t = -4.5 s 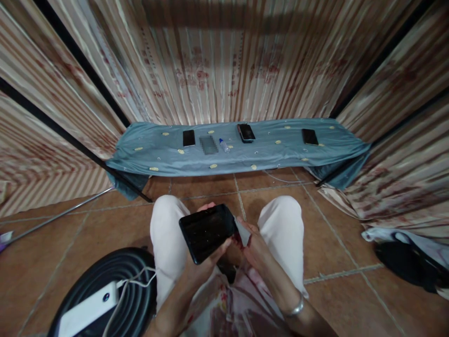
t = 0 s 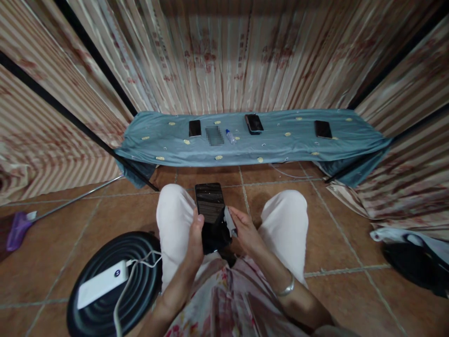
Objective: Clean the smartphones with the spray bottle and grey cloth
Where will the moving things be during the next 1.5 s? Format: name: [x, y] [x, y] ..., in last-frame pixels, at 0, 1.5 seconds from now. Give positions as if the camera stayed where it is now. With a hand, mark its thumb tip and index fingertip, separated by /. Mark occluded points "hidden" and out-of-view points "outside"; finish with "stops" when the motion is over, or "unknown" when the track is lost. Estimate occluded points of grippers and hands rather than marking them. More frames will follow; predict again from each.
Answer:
grey cloth: [229, 221] [224, 229]
left hand: [202, 212]/[208, 203] [221, 208]/[214, 201]
right hand: [226, 209]/[217, 210] [226, 228]/[224, 216]

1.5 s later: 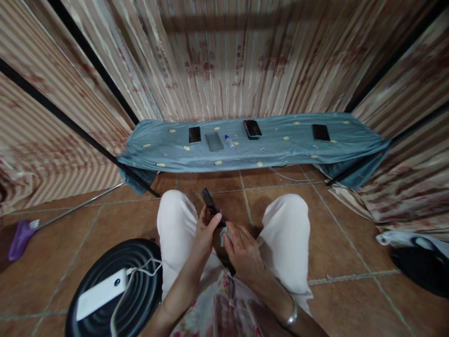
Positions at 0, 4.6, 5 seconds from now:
black smartphone: [218, 227] [227, 240] [224, 237]
grey cloth: [224, 235] [224, 209] [229, 213]
left hand: [221, 213]/[214, 206] [227, 230]/[233, 225] unknown
right hand: [226, 234]/[224, 222] [232, 219]/[222, 198] [235, 216]/[226, 197]

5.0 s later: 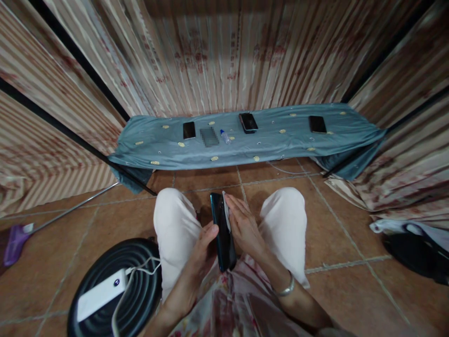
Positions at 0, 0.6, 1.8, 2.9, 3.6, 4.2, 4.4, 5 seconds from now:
black smartphone: [221, 234] [216, 230] [222, 241] [215, 230] [210, 228] [209, 214] [209, 211] [213, 209]
grey cloth: [226, 210] [219, 219] [212, 210] [218, 223] [224, 235] [221, 240] [223, 235] [230, 238]
right hand: [231, 212]/[222, 194] [227, 225]/[212, 210] [221, 222]/[206, 202] [219, 217]/[211, 204] [224, 229]/[215, 219] [224, 229]/[214, 231] [221, 235]/[217, 223] [226, 232]/[223, 236]

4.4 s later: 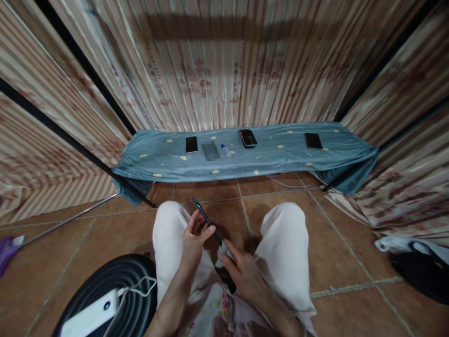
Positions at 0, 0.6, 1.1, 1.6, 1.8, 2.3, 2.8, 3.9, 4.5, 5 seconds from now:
black smartphone: [210, 227] [214, 224] [215, 227] [214, 231] [213, 233] [217, 239] [221, 250] [214, 229] [205, 228] [211, 233]
grey cloth: [224, 253] [231, 256] [233, 263] [233, 269] [241, 245] [228, 214] [220, 212] [208, 239] [210, 247] [219, 237]
left hand: [213, 226]/[203, 213] [204, 221]/[206, 214] [203, 220]/[212, 222] [202, 220]/[218, 217] [201, 223]/[220, 223] [211, 228]/[224, 229] [219, 232]/[223, 224] [211, 253]/[206, 232] [197, 218]/[207, 213] unknown
right hand: [222, 252]/[218, 239] [227, 249]/[224, 253] [230, 251]/[232, 267] [229, 255]/[228, 268] [240, 241]/[235, 242] [230, 228]/[225, 208] [227, 227]/[220, 205] [221, 261]/[204, 239] [225, 266]/[208, 247] [232, 252]/[215, 234]

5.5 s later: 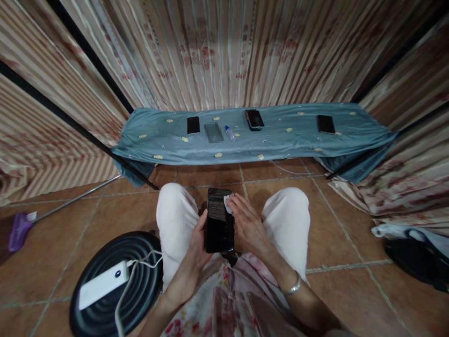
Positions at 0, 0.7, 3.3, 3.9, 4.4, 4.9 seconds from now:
black smartphone: [220, 220] [223, 231] [212, 176] [215, 145] [216, 137] [216, 136]
grey cloth: [228, 202] [220, 194] [232, 220] [228, 159] [228, 150] [227, 149]
left hand: [211, 210]/[220, 204] [215, 232]/[215, 214] [204, 171]/[207, 170] [208, 142]/[212, 139] [208, 138]/[213, 136] [207, 139]/[208, 138]
right hand: [238, 215]/[226, 199] [229, 205]/[216, 189] [232, 205]/[221, 217] [224, 144]/[222, 152] [223, 138]/[223, 146] [223, 138]/[223, 144]

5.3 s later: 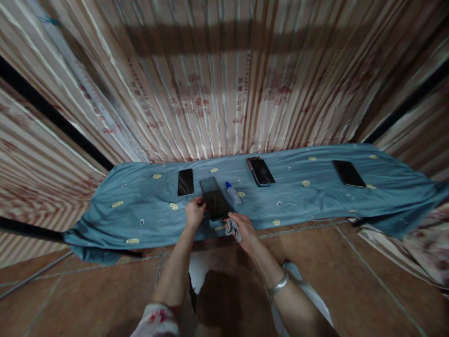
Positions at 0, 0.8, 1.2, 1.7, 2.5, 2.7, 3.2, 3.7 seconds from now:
black smartphone: [217, 205] [217, 214] [209, 220] [210, 225] [214, 220] stops
grey cloth: [232, 228] [236, 243] [239, 253] [242, 259] [241, 253] [239, 256] [242, 256] hidden
clear phone case: [209, 186] [209, 186] [198, 193] [196, 195] [217, 243] [217, 243] [218, 243] hidden
left hand: [207, 204]/[205, 198] [206, 218]/[207, 202] [188, 202]/[202, 201] [183, 200]/[210, 196] [197, 204]/[221, 207] [198, 206]/[220, 208] [200, 206]/[219, 206] [196, 205]/[216, 205]

